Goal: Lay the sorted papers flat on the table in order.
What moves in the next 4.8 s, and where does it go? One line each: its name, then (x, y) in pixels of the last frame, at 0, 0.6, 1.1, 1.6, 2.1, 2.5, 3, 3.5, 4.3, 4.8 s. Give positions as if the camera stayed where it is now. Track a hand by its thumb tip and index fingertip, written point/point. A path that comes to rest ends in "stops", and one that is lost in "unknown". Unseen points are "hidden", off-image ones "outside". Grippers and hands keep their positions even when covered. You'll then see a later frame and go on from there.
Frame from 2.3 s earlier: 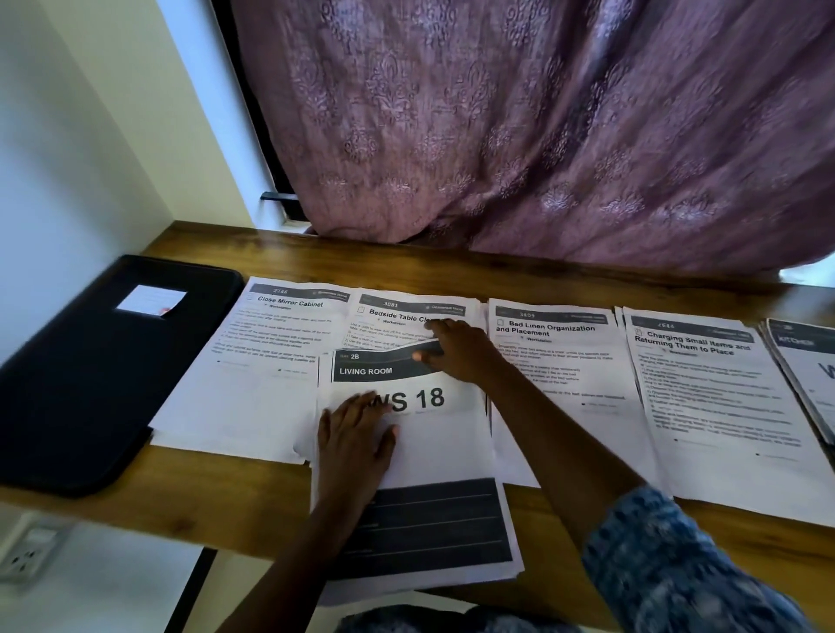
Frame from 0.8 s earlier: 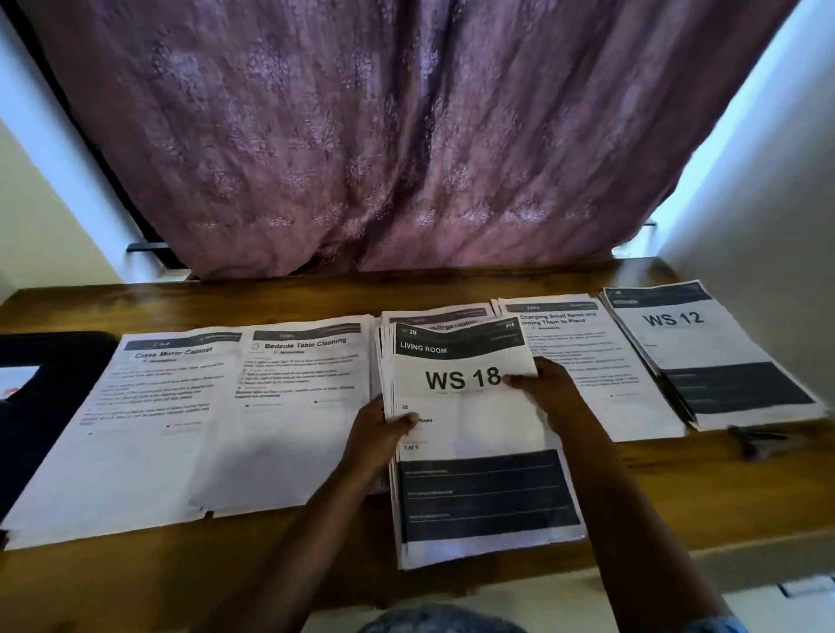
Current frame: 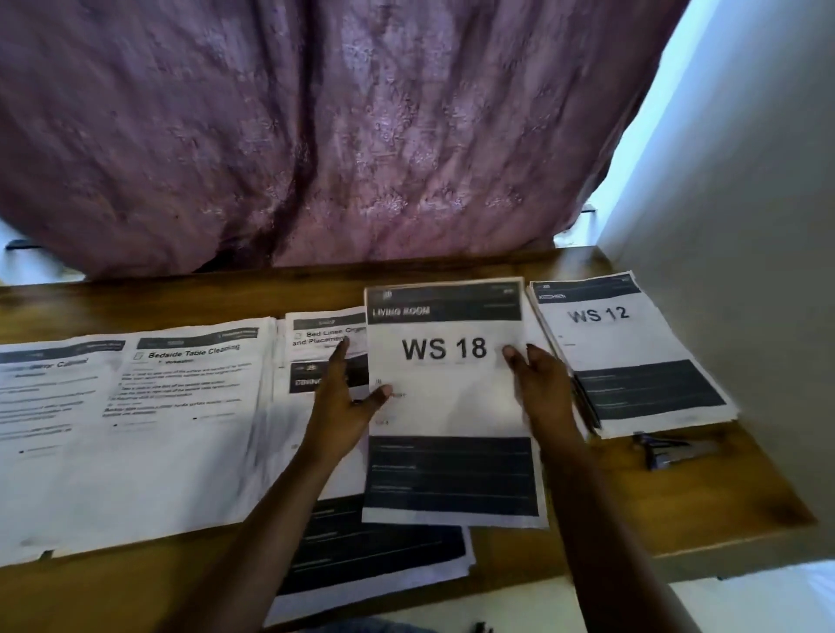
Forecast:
WS 18 Living Room sheet: (450, 398) (598, 341) (620, 346) (636, 344) (636, 344) (636, 344) (636, 344) hidden hidden hidden
WS 19 Dining Area sheet: (346, 486) (346, 486) (346, 486) (346, 486) (371, 466) (373, 464) (528, 367) (606, 350) (614, 353) (625, 349)
left hand: (391, 387)/(353, 340) (562, 341)/(529, 308) (587, 352)/(573, 325) (497, 343)/(482, 324) (349, 429)/(338, 411) (355, 421)/(329, 384) (475, 366)/(474, 336) (572, 355)/(554, 323) (618, 349)/(576, 316) (397, 408)/(381, 391)
right hand: (505, 347)/(500, 344) (621, 318)/(643, 293) (622, 343)/(637, 323) (520, 341)/(519, 317) (395, 401)/(401, 354) (407, 401)/(431, 349) (562, 323)/(585, 289) (630, 320)/(634, 284) (602, 336)/(616, 305) (450, 392)/(439, 377)

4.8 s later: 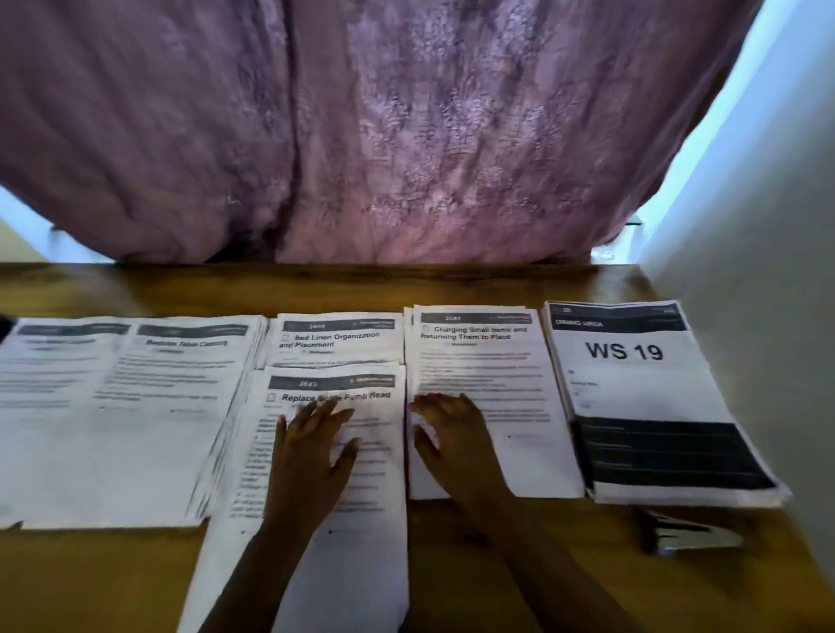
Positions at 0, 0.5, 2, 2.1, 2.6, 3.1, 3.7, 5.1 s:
Replace Bottle Pump Head sheet: (316, 496) (313, 492) outside outside outside stops
Wipe Railings sheet: hidden hidden (349, 439) (349, 439) (349, 439) (349, 439) (326, 493) (165, 418)
left hand: (357, 434)/(350, 411) (339, 461)/(340, 432) (19, 407)/outside (23, 416)/(16, 379) (19, 417)/(15, 383) (247, 426)/(250, 397) (298, 455)/(307, 427) (148, 414)/(131, 383)
right hand: (414, 426)/(408, 406) (372, 447)/(377, 413) (84, 372)/(98, 340) (91, 387)/(121, 355) (73, 394)/(125, 354) (286, 414)/(296, 383) (354, 430)/(374, 394) (204, 407)/(227, 370)

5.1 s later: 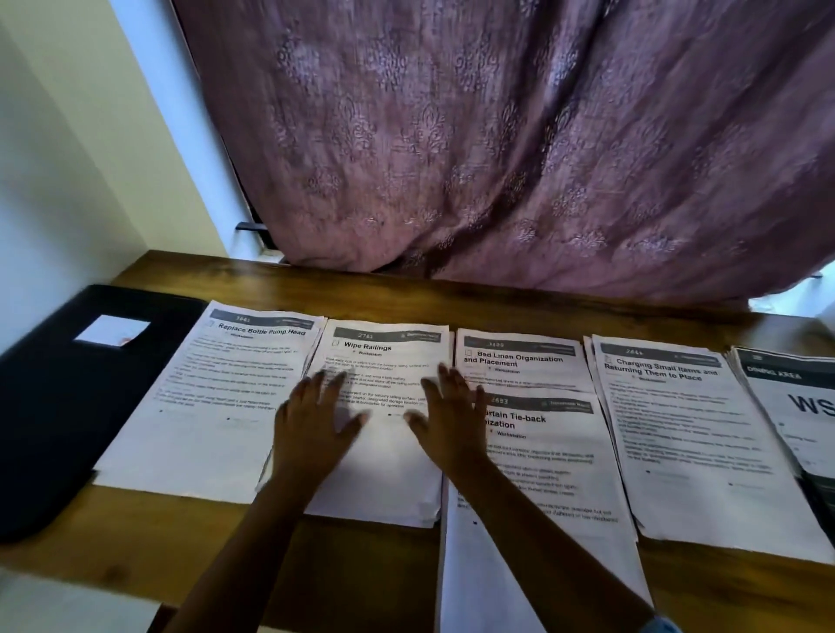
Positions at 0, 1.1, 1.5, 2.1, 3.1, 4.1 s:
Curtain Tie-back Organization sheet: (545, 509) (540, 520) (547, 522) (580, 440) (197, 391) (395, 347)
WS 11 Kitchen sheet: hidden hidden hidden (556, 626) (556, 626) (524, 510)
left hand: (365, 411)/(338, 379) (525, 491)/(518, 452) (530, 491)/(518, 448) (499, 436)/(468, 383) (215, 384)/(195, 350) (502, 467)/(497, 425)
right hand: (407, 411)/(424, 378) (562, 461)/(574, 427) (587, 468)/(626, 435) (637, 403)/(673, 358) (263, 387)/(290, 361) (533, 423)/(551, 391)

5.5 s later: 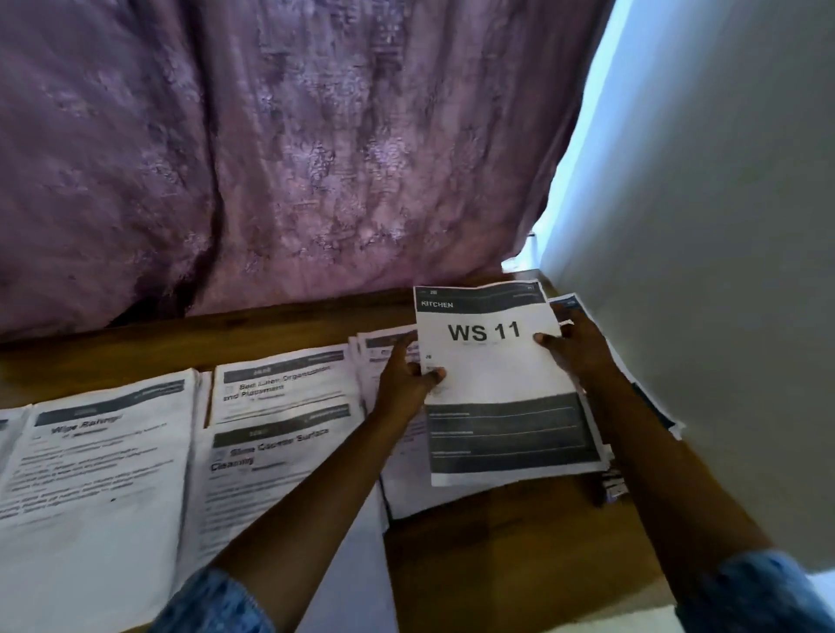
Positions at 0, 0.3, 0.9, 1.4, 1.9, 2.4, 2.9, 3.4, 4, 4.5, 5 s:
WS 11 Kitchen sheet: (504, 381) (554, 371) (566, 378) (556, 369) stops
Shoe Counter Surface Cleaning sheet: (287, 522) (287, 522) (287, 522) (287, 522) (296, 543) (287, 541) (152, 462) outside outside stops
Mouthwash Refill sheet: hidden hidden hidden hidden hidden hidden (312, 466) (312, 466) (312, 466) (312, 466) (307, 539)
left hand: (447, 371)/(421, 337) (513, 372)/(482, 324) (536, 388)/(523, 354) (424, 382)/(409, 361) (296, 479)/(289, 449) (297, 475)/(285, 439) (107, 444)/(90, 417) outside outside (106, 473)/(104, 441) (276, 490)/(273, 457)
right hand: (531, 334)/(546, 314) (571, 334)/(578, 305) (559, 355)/(568, 330) (458, 367)/(465, 334) (329, 458)/(344, 400) (323, 463)/(345, 397) (249, 369)/(276, 314) outside outside (150, 474)/(162, 455) (322, 461)/(336, 421)

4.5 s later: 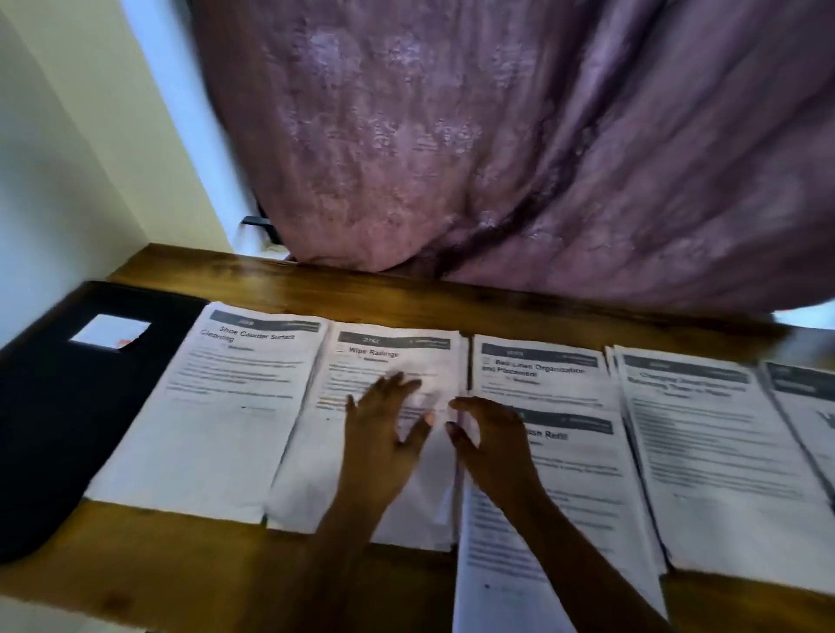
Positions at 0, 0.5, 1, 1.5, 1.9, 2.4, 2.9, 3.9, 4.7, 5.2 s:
Mouthwash Refill sheet: (555, 522) (555, 539) (556, 532) (475, 401) (247, 404) (218, 422) (216, 410) (200, 397) stops
Dishwasher Loading sheet: hidden hidden hidden (541, 471) (541, 471) (541, 471) (541, 471) (552, 530) (552, 513) (399, 387)
left hand: (431, 411)/(420, 380) (534, 479)/(529, 444) (547, 478)/(530, 428) (414, 371)/(395, 333) (178, 365)/(169, 347) (240, 399)/(220, 367) (297, 373)/(271, 345) (525, 485)/(515, 458) (538, 473)/(518, 426) (336, 358)/(322, 328)
right hand: (447, 422)/(448, 406) (578, 468)/(594, 433) (604, 470)/(634, 420) (543, 344)/(557, 308) (292, 364)/(291, 345) (266, 380)/(282, 346) (330, 368)/(337, 330) (574, 476)/(589, 420) (612, 471)/(634, 404) (458, 349)/(496, 291)

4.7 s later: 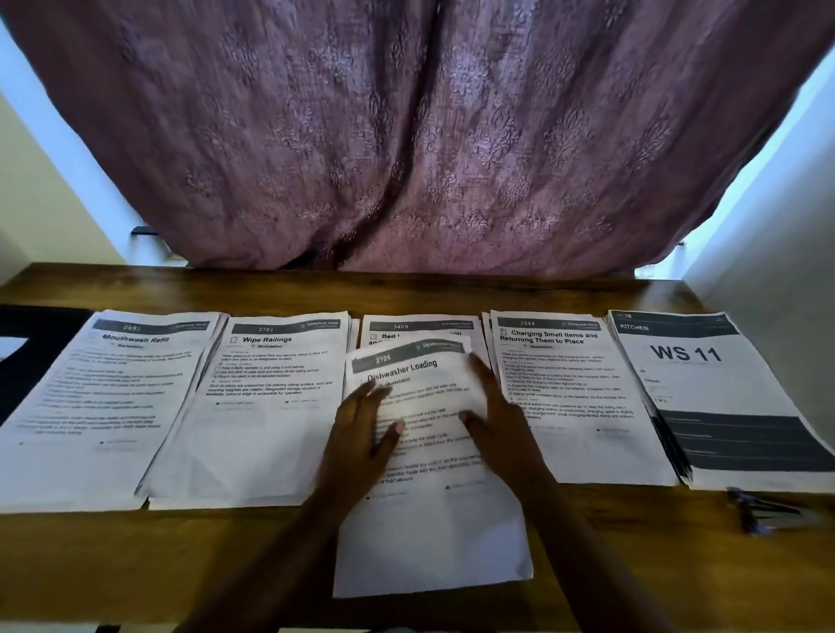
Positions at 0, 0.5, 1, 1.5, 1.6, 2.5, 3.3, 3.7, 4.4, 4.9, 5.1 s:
Dishwasher Loading sheet: (428, 459) (282, 367) (156, 408) (155, 417) (182, 357) (182, 357) (182, 357) (182, 357) (182, 357) (176, 378) (177, 379)
left hand: (403, 422)/(389, 386) (195, 338)/(180, 312) (61, 375)/(52, 354) (93, 398)/(74, 361) (126, 448)/(121, 390) (195, 451)/(203, 378) (550, 476)/(562, 427) (550, 462)/(559, 415) (261, 364)/(264, 343) (140, 386)/(144, 372) (139, 387)/(143, 371)
right hand: (460, 409)/(474, 350) (307, 317)/(340, 263) (164, 367)/(184, 317) (154, 379)/(182, 341) (172, 387)/(206, 347) (329, 404)/(383, 369) (637, 428)/(674, 427) (635, 418)/(675, 411) (323, 364)/(340, 322) (210, 306)/(236, 282) (196, 288)/(229, 277)

